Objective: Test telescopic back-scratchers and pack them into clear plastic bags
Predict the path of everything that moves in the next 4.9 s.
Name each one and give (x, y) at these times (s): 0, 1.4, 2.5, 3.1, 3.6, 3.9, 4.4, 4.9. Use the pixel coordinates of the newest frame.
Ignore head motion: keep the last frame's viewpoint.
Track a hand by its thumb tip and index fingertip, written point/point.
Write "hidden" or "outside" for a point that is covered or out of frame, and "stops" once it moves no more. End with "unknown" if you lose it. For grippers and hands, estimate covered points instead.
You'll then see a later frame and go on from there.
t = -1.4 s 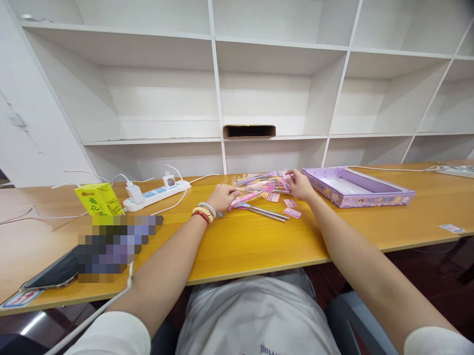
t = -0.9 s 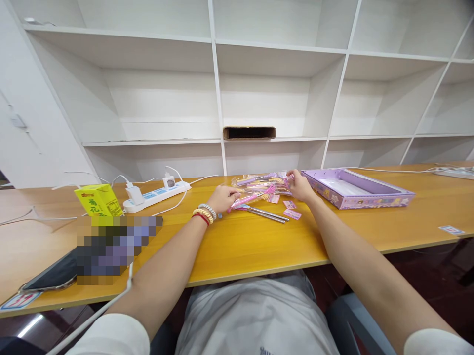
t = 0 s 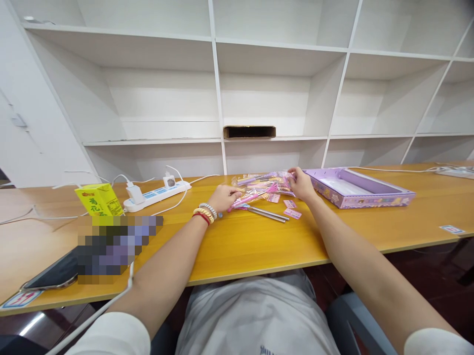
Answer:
right hand: (290, 178)/(288, 174) (288, 182)/(289, 179) (282, 180)/(285, 181) stops

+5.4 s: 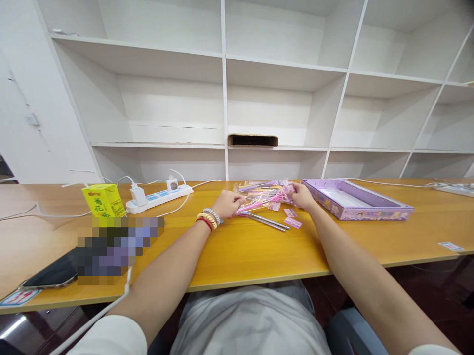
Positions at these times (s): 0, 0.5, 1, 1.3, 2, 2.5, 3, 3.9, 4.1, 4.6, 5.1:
pink back-scratcher with handle: (257, 203) (257, 203) (257, 203) (258, 203) (256, 201) (256, 200) (256, 199) (234, 207) (234, 207) (233, 206) (255, 193)
clear plastic bag with pink header: (269, 194) (269, 193) (266, 192) (262, 194) (260, 192) (260, 189) (260, 190) (251, 195) (251, 194) (247, 193) (250, 189)
left hand: (246, 200)/(240, 211) (245, 200)/(241, 210) (246, 198)/(245, 206) (247, 199)/(247, 205) (245, 197)/(244, 204) (240, 194)/(241, 195) (243, 194)/(243, 196) (248, 196)/(244, 200) (248, 196)/(243, 200) (239, 188)/(236, 188) (235, 188)/(234, 188)
right hand: (289, 193)/(287, 192) (288, 194)/(288, 183) (288, 190)/(284, 188) (280, 193)/(280, 190) (268, 196)/(277, 183) (277, 194)/(278, 187) (270, 203)/(274, 186) (248, 210)/(239, 206) (247, 209)/(240, 206) (251, 205)/(244, 202) (253, 194)/(252, 193)

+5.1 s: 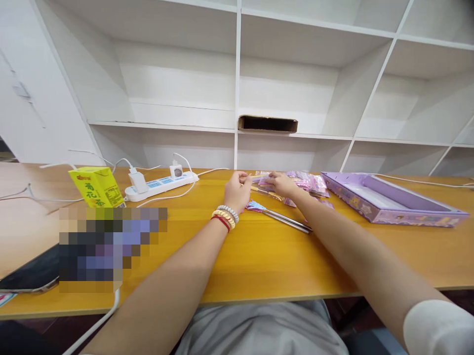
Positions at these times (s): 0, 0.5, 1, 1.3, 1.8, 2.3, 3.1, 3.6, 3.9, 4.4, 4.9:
light blue handle grip: hidden hidden hidden hidden hidden hidden (231, 209) (231, 209) (231, 209) (231, 212) (236, 201)
clear plastic bag with pink header: (264, 179) (267, 180) (274, 180) (274, 180) (274, 180) hidden hidden hidden hidden hidden hidden
left hand: (249, 177)/(247, 178) (251, 182)/(249, 185) (260, 197)/(256, 194) (264, 209)/(258, 205) (263, 211)/(258, 209) (264, 213)/(261, 205) (230, 194)/(227, 195) (233, 197)/(229, 202) (233, 197)/(229, 201) (234, 205)/(230, 209) (236, 207)/(229, 206)
right hand: (266, 185)/(264, 184) (277, 182)/(274, 181) (309, 186)/(311, 189) (311, 206)/(317, 205) (301, 201)/(304, 200) (276, 222)/(278, 217) (277, 224)/(283, 220) (275, 214)/(275, 214) stops

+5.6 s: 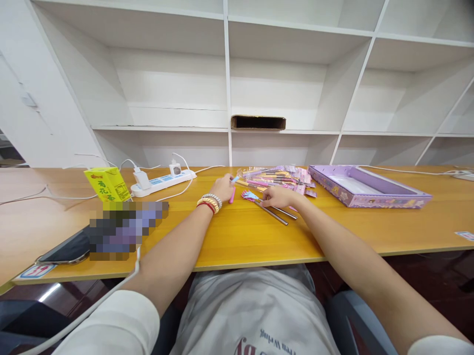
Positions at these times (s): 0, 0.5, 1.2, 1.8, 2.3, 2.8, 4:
blue-claw telescopic back-scratcher: (273, 206) (273, 206) (272, 205) (272, 191) (271, 186) (265, 179) (287, 168)
light blue handle grip: (235, 179) (244, 185) (244, 185) (245, 183) (247, 187) (246, 191) (225, 177)
left hand: (234, 183)/(234, 182) (249, 187)/(249, 187) (247, 189)/(247, 186) (251, 184)/(247, 186) (257, 189)/(249, 196) (255, 194)/(250, 199) (225, 177)/(227, 175)
right hand: (261, 205)/(266, 206) (260, 202)/(265, 203) (259, 202)/(264, 205) (266, 182)/(266, 187) (269, 173)/(271, 181) (265, 173)/(266, 179) (349, 155)/(344, 162)

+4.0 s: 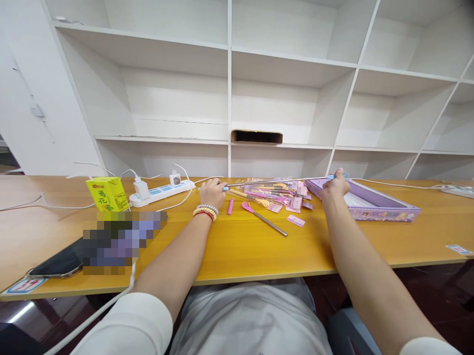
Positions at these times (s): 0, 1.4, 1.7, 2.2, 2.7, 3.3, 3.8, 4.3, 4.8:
blue-claw telescopic back-scratcher: (285, 180) (368, 151) (348, 149) (307, 163) (308, 172) (325, 165) (324, 156) (340, 172) (335, 168)
light blue handle grip: (224, 188) (250, 197) (251, 192) (251, 200) (260, 205) (258, 205) (261, 201) (264, 201) (265, 201)
left hand: (225, 188)/(227, 187) (253, 198)/(254, 193) (259, 195)/(256, 186) (257, 200)/(255, 201) (267, 206)/(266, 205) (265, 205)/(264, 204) (266, 201)/(264, 203) (269, 203)/(264, 205) (270, 204)/(263, 205)
right hand: (343, 169)/(338, 176) (265, 179)/(262, 189) (278, 165)/(271, 181) (294, 175)/(281, 188) (299, 178)/(288, 187) (298, 175)/(289, 187) (287, 173)/(280, 188) (311, 171)/(307, 183) (302, 172)/(299, 185)

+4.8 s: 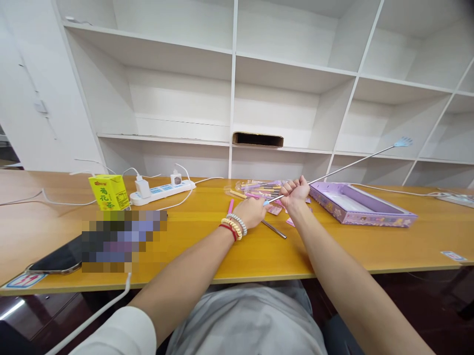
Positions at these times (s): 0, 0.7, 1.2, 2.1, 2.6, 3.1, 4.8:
blue-claw telescopic back-scratcher: (335, 173) (324, 167) (329, 168) (331, 173) (287, 184) (270, 181) (270, 186)
light blue handle grip: (265, 203) (266, 205) (266, 204) (261, 200) (212, 179) (186, 180) (239, 189)
left hand: (270, 206)/(263, 207) (268, 211)/(267, 212) (268, 209)/(267, 211) (262, 200)/(259, 200) (217, 183)/(215, 183) (198, 178)/(193, 178) (242, 192)/(241, 191)
right hand: (302, 176)/(299, 188) (294, 177)/(288, 190) (291, 177)/(286, 192) (295, 175)/(292, 186) (362, 182)/(360, 186) unknown

